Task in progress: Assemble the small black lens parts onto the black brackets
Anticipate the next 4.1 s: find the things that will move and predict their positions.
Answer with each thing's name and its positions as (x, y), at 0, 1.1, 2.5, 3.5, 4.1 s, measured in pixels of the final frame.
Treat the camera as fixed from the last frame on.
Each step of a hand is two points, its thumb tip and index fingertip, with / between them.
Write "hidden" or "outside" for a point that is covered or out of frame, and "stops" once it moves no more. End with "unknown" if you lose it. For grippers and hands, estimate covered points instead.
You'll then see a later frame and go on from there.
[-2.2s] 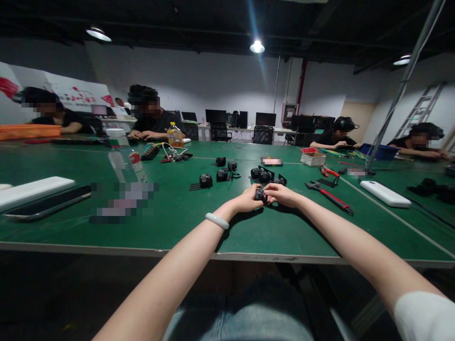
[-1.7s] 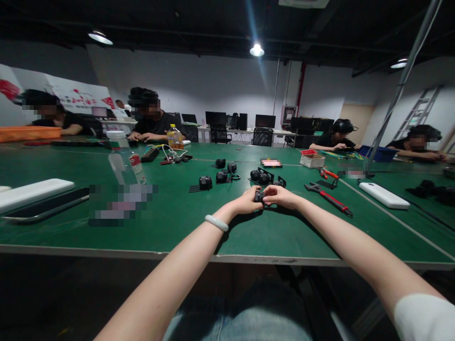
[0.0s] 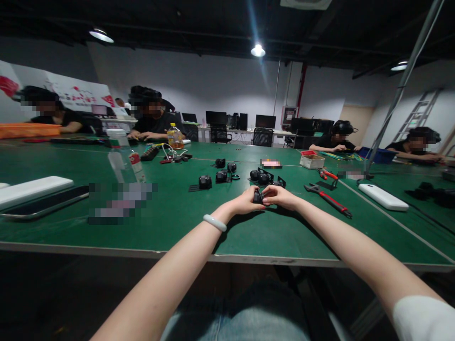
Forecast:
right hand: (266, 202)/(263, 195) (263, 200)/(260, 195) (264, 195)/(263, 201) (261, 190)/(266, 200) (265, 198)/(262, 192)

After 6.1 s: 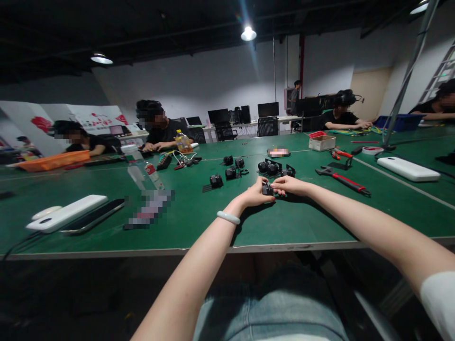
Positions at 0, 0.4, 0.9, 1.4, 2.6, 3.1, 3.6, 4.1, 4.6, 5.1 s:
right hand: (273, 187)/(273, 192) (273, 185)/(274, 191) (277, 195)/(271, 185) (276, 194)/(271, 186) (274, 189)/(273, 191) (274, 188)/(274, 192) (273, 186)/(274, 191) (272, 186)/(270, 187) (275, 190)/(270, 185) (276, 195)/(270, 183)

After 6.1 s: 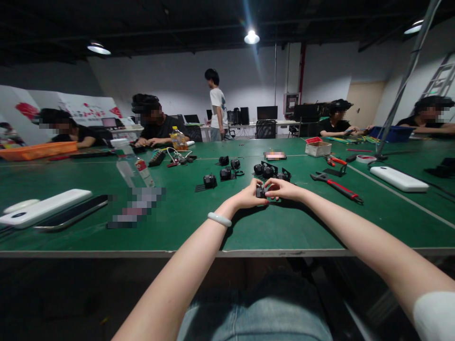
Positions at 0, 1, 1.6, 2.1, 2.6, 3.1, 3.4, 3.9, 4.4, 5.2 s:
right hand: (268, 196)/(264, 190) (267, 192)/(264, 192) (267, 190)/(268, 195) (267, 188)/(269, 196) (266, 187)/(269, 196) (269, 196)/(265, 188) (269, 200)/(264, 189) (268, 196)/(263, 190) (267, 193)/(264, 193) (267, 192)/(267, 195)

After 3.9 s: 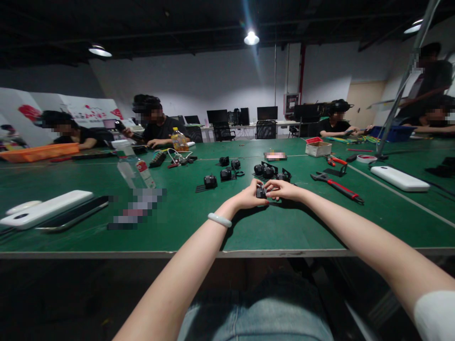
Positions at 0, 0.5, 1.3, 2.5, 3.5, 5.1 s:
right hand: (269, 196)/(264, 191) (267, 194)/(264, 193) (267, 192)/(267, 196) (270, 201)/(265, 188) (268, 193)/(265, 193) (266, 182)/(268, 182)

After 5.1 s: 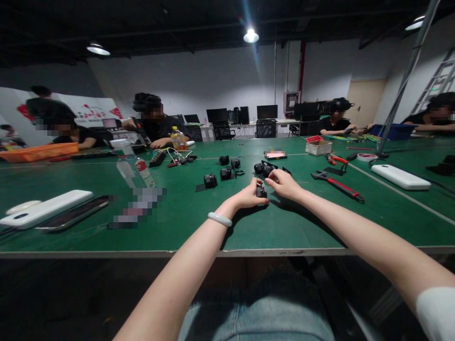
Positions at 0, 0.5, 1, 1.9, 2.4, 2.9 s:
left hand: (268, 202)/(264, 186) (267, 203)/(263, 185) (261, 191)/(260, 185) (268, 202)/(264, 187) stops

